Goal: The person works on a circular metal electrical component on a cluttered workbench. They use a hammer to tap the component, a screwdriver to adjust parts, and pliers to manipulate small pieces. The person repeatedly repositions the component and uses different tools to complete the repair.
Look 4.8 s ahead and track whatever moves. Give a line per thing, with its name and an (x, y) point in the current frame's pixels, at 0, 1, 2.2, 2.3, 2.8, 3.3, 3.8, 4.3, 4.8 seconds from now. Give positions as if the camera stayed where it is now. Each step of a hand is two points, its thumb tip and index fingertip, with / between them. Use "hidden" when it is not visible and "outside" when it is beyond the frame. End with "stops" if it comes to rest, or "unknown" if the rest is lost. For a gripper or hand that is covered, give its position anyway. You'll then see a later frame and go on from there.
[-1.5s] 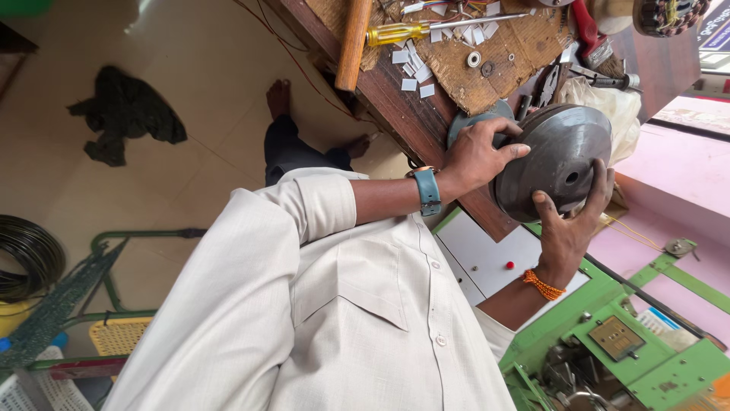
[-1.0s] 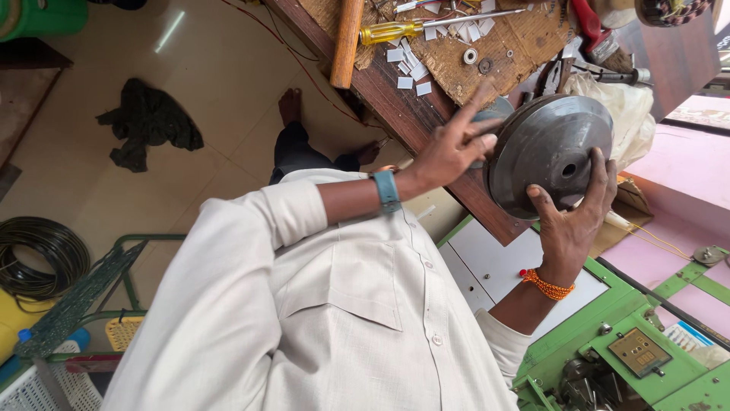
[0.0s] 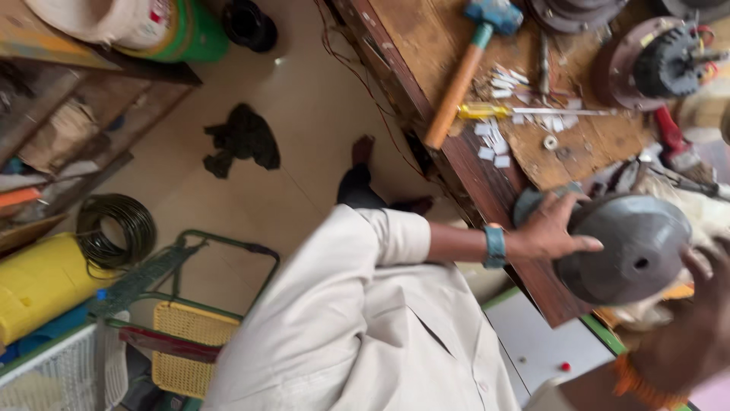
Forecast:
round grey metal fan motor housing: (625, 249) (606, 251) (594, 236) (595, 238) (600, 246) (609, 249) (604, 246) (600, 249) (587, 244)
blue-headed hammer with wooden handle: (470, 59) hidden (686, 303) (716, 310) outside (727, 361) outside (690, 339) (575, 362)
left hand: (599, 247)/(587, 194) (574, 248)/(567, 198) (557, 229)/(555, 185) (558, 230)/(554, 188) (560, 234)/(562, 192) (568, 241)/(564, 194) (564, 236)/(564, 194) (560, 236)/(560, 194) (551, 228)/(551, 193)
right hand: (693, 266)/outside (677, 331)/outside (661, 305)/(697, 306) (685, 319)/(729, 317) (691, 322)/outside (678, 358)/outside (700, 314)/outside (650, 325)/outside (599, 339)/(621, 342)

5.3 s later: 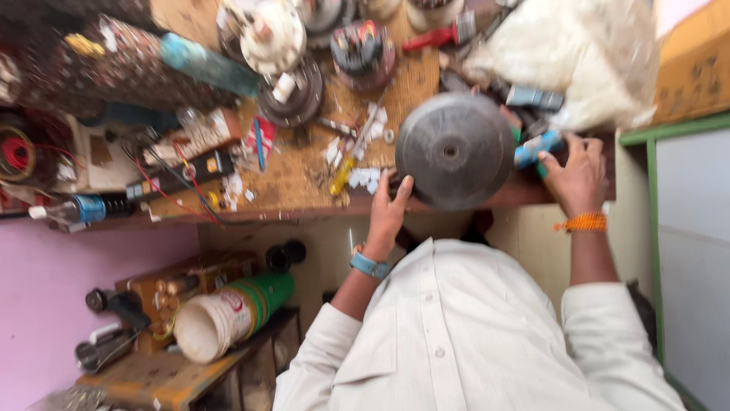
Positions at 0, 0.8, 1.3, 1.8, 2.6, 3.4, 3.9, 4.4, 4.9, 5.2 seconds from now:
round grey metal fan motor housing: (454, 151) (478, 199) (464, 152) (459, 153) (460, 156) (455, 160) (459, 157) (459, 157) (455, 159) (472, 147)
blue-headed hammer with wooden handle: (544, 158) hidden hidden (552, 201) stops
left hand: (409, 181)/(405, 171) (382, 180)/(389, 142) (411, 103)/(419, 85) (461, 152)/(470, 137) (453, 163)/(460, 141) (446, 182)/(444, 161) (358, 177)/(362, 177) (363, 196)/(370, 197) (462, 160)/(457, 130) (514, 141)/(516, 123)
right hand: (537, 155)/(564, 133) (578, 150)/(548, 154) (511, 123)/(525, 77) (559, 164)/(556, 158) (594, 177)/(589, 172) (556, 169)/(548, 167) (553, 135)/(545, 132) (573, 151)/(567, 148) (592, 162)/(585, 161) (604, 175)/(596, 175)

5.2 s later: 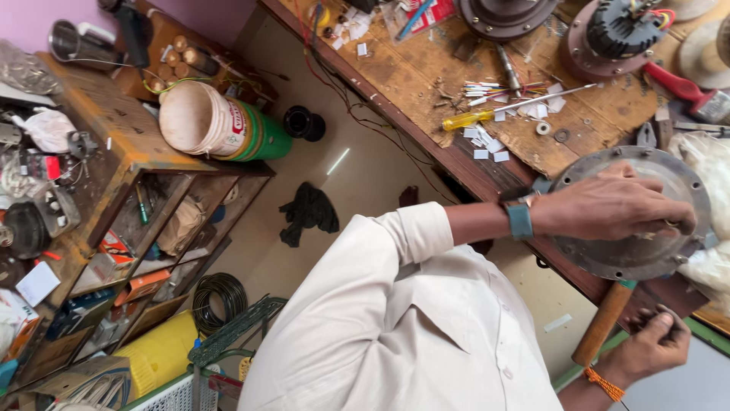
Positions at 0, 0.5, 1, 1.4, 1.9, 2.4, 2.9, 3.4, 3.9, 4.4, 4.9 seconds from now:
green-handled screwdriver: (644, 221) (644, 221) (644, 221) (644, 221) (644, 221) (644, 221) (694, 274) outside (698, 355) (678, 310) (616, 303)
small metal screw: hidden hidden hidden hidden hidden (405, 95) (380, 173) (464, 180) (508, 180) (506, 180) hidden
left hand: (671, 244)/(689, 232) (668, 236)/(690, 216) (445, 82)/(440, 90) (456, 109)/(471, 104) (430, 56)/(444, 49) (393, 89)/(405, 88) (374, 180)/(372, 170) (464, 165)/(466, 168) (510, 165)/(511, 171) (511, 164)/(512, 172) (566, 153)/(573, 168)
right hand: (661, 319)/(654, 312) (663, 334)/(657, 325) (660, 352)/(653, 342) (639, 358)/(630, 355) (586, 365)/(583, 360) (652, 280)/(652, 276) (622, 235)/(636, 213) outside (660, 343)/outside (651, 299)/(693, 312) (597, 293)/(627, 305)

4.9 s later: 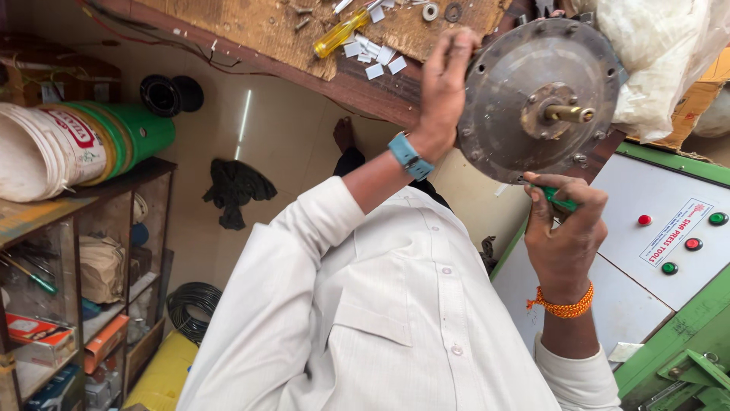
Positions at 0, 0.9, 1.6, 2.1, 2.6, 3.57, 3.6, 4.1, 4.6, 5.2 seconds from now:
round grey metal fan motor housing: (540, 102) (538, 108) (536, 113) (538, 114) (531, 105) (523, 104) (523, 104) (524, 104) (527, 105) (524, 98)
green-handled screwdriver: (555, 198) (547, 196) (574, 223) (570, 237) (578, 241) (582, 238) (582, 237) (583, 236) (582, 226) (588, 227)
left hand: (461, 31)/(473, 47) (502, 41)/(497, 37) (460, 81)/(466, 87) (490, 171)/(512, 159) (472, 169)/(485, 162) (474, 173)/(481, 163) (474, 173)/(482, 163) (477, 171)/(489, 168) (482, 175)/(502, 164) (487, 179)/(504, 166)
right hand: (534, 185)/(565, 190) (528, 185)/(554, 189) (549, 190)/(576, 209) (552, 216)/(576, 229) (560, 222)/(580, 237) (561, 227)/(586, 233) (561, 228)/(586, 233) (564, 225)/(591, 228) (565, 216)/(592, 218) (546, 207)/(636, 208)

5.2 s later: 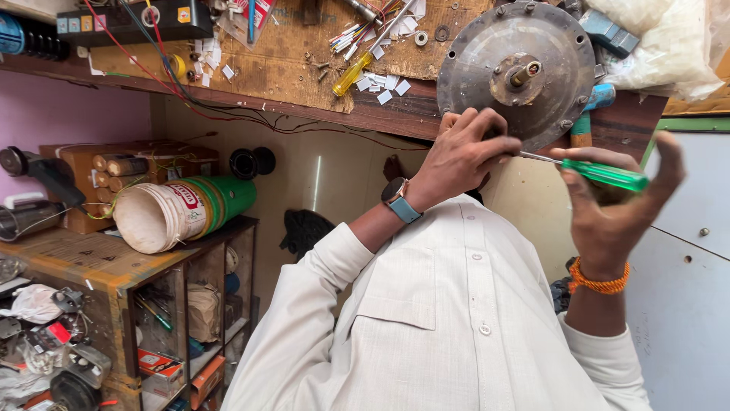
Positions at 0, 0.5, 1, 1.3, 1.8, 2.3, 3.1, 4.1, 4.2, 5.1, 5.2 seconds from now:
round grey metal fan motor housing: (516, 76) (522, 76) (526, 80) (518, 78) (518, 78) (518, 78) (511, 79) (515, 77) (512, 78) (507, 62) (507, 62)
green-handled screwdriver: (595, 172) (582, 167) (550, 169) (545, 177) (593, 148) (580, 163) (584, 171) (639, 148) (646, 143) (685, 111) (701, 157)
left hand: (505, 162)/(517, 145) (519, 160)/(519, 145) (524, 163)/(527, 147) (387, 96)/(390, 107) (290, 71)/(318, 67) (337, 75)/(328, 67) (481, 53)/(483, 30) (469, 60)/(478, 43) (482, 59)/(481, 43) (306, 69)/(302, 57) (311, 62)/(306, 56)
right hand: (563, 171)/(653, 144) (555, 162)/(595, 146) (527, 160)/(547, 139) (533, 171)/(531, 147) (583, 160)/(594, 140) (556, 161)/(560, 152) (560, 164)/(608, 157) (619, 144)/(675, 142) (621, 132)/(667, 128) (706, 104)/(715, 99) (710, 107)/(716, 101)

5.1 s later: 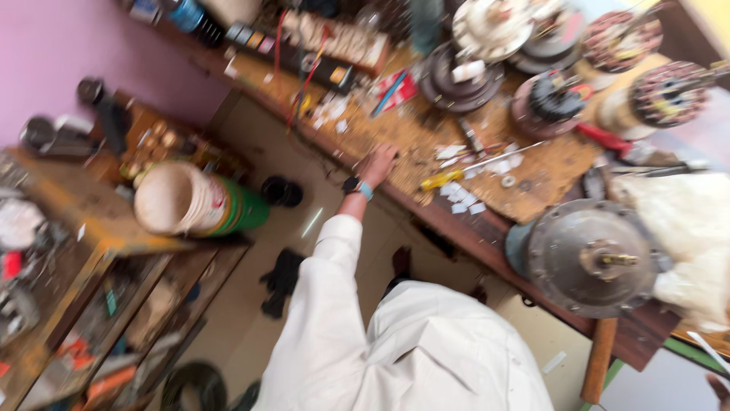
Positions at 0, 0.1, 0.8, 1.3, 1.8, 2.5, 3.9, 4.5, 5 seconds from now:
green-handled screwdriver: (709, 352) (716, 396) (626, 303) (641, 316) (625, 306) (602, 301) (601, 200) outside (677, 383)
small metal screw: hidden hidden (604, 271) (611, 290) (594, 286) (575, 284) (465, 233) hidden hidden
left hand: (398, 159)/(401, 149) (407, 157)/(406, 151) (608, 277)/(611, 271) (602, 308)/(607, 296) (599, 295)/(599, 285) (572, 289)/(578, 280) (464, 231)/(469, 229) (560, 214)/(564, 205) (555, 219)/(569, 214)
right hand: (728, 355)/outside outside (592, 281)/(613, 277) (622, 291)/(623, 283) (604, 284)/(606, 277) (579, 278)/(580, 265) (575, 212)/(573, 198) outside outside/(721, 366)

